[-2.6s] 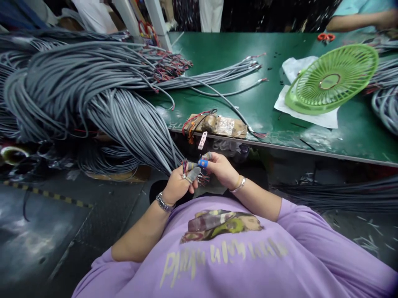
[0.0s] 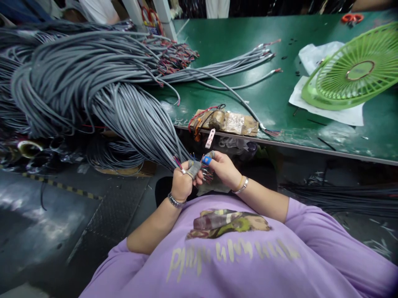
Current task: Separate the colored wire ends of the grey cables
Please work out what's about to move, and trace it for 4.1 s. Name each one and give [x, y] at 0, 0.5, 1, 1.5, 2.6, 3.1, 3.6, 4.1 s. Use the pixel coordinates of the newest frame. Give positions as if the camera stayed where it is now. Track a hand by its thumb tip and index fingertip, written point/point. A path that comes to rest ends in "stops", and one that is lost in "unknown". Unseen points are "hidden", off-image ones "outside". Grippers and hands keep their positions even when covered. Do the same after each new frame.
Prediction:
left hand: [201, 162]/[200, 172] [199, 163]/[198, 173] [202, 159]/[203, 168] [209, 153]/[208, 161] [210, 155]/[206, 162] [211, 160]/[207, 168] [211, 154]/[207, 163] [212, 158]/[208, 168]
right hand: [201, 158]/[206, 162] [203, 157]/[207, 162] [212, 133]/[204, 145] [220, 125]/[206, 140] [218, 124]/[206, 137] [217, 129]/[206, 139] stops

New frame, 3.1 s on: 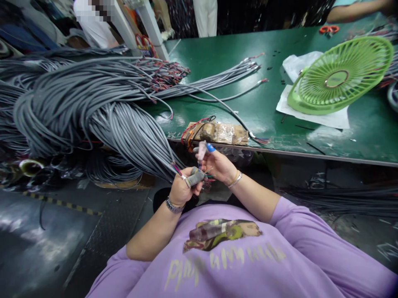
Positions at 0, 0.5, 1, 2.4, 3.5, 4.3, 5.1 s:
left hand: [203, 172]/[200, 180] [202, 166]/[200, 175] [203, 170]/[201, 180] [200, 169]/[199, 177] [198, 166]/[198, 174] stops

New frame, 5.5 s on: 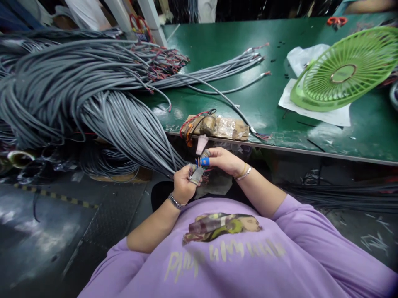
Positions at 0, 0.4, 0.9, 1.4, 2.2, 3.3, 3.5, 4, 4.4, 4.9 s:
left hand: [202, 171]/[200, 175] [202, 167]/[199, 174] [204, 173]/[202, 180] [192, 165]/[193, 170] [193, 165]/[194, 172] [198, 167]/[196, 175] [197, 167]/[196, 174] [200, 161]/[198, 168] [197, 165]/[197, 172] [193, 162]/[193, 167]
right hand: [200, 163]/[203, 163] [201, 164]/[203, 162] [195, 167]/[201, 167] [192, 162]/[198, 165] [202, 139]/[198, 151] [211, 133]/[197, 146] [204, 138]/[199, 146] [206, 133]/[199, 143] [212, 133]/[200, 144] [207, 135]/[200, 147]

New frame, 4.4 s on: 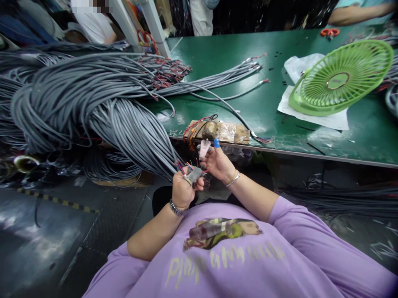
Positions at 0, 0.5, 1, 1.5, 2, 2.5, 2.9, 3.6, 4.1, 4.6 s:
left hand: [200, 168]/[200, 175] [196, 165]/[196, 171] [198, 165]/[198, 171] [201, 173]/[199, 181] [206, 176]/[202, 184] [202, 173]/[200, 182] [197, 168]/[197, 174] [198, 163]/[200, 168] [200, 163]/[200, 171] [201, 169]/[200, 177]
right hand: [214, 137]/[203, 148] [210, 139]/[202, 151] [212, 136]/[201, 149] [203, 169]/[205, 169] [207, 161]/[209, 163] [202, 168]/[206, 169] [210, 147]/[208, 157] [213, 142]/[209, 153] [210, 136]/[201, 147] [210, 151]/[204, 161]

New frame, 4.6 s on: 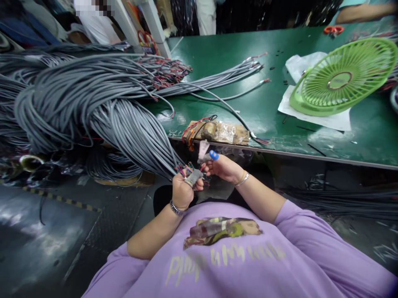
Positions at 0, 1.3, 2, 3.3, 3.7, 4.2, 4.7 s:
left hand: [199, 170]/[198, 178] [197, 169]/[198, 177] [195, 164]/[198, 170] [198, 165]/[197, 167] [198, 164]/[198, 169] [193, 167]/[191, 168] [196, 162]/[192, 162]
right hand: [208, 152]/[203, 162] [199, 167]/[204, 168] [211, 142]/[205, 155] [209, 138]/[200, 151] [207, 135]/[199, 147] [208, 139]/[200, 152] [208, 140]/[202, 152]

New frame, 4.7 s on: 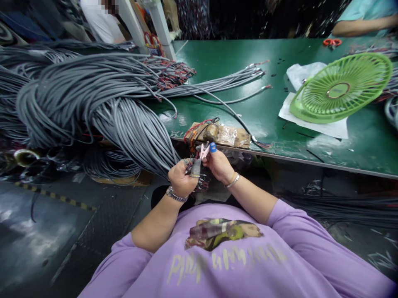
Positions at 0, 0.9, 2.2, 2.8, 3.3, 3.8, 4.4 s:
bundle of grey cables with colored wire ends: [133, 131] [131, 134] [123, 137] [132, 135] [123, 134] [126, 135] [127, 134]
left hand: [198, 163]/[193, 163] [190, 168]/[198, 167] [211, 194]/[210, 192] [203, 184]/[201, 188] [196, 182]/[195, 186] [202, 186]/[199, 191] [197, 180]/[197, 186]
right hand: [210, 142]/[203, 154] [215, 152]/[213, 158] [199, 186]/[209, 182] [197, 180]/[205, 178] [196, 179]/[200, 178] [193, 181]/[199, 179] [195, 178]/[202, 178]

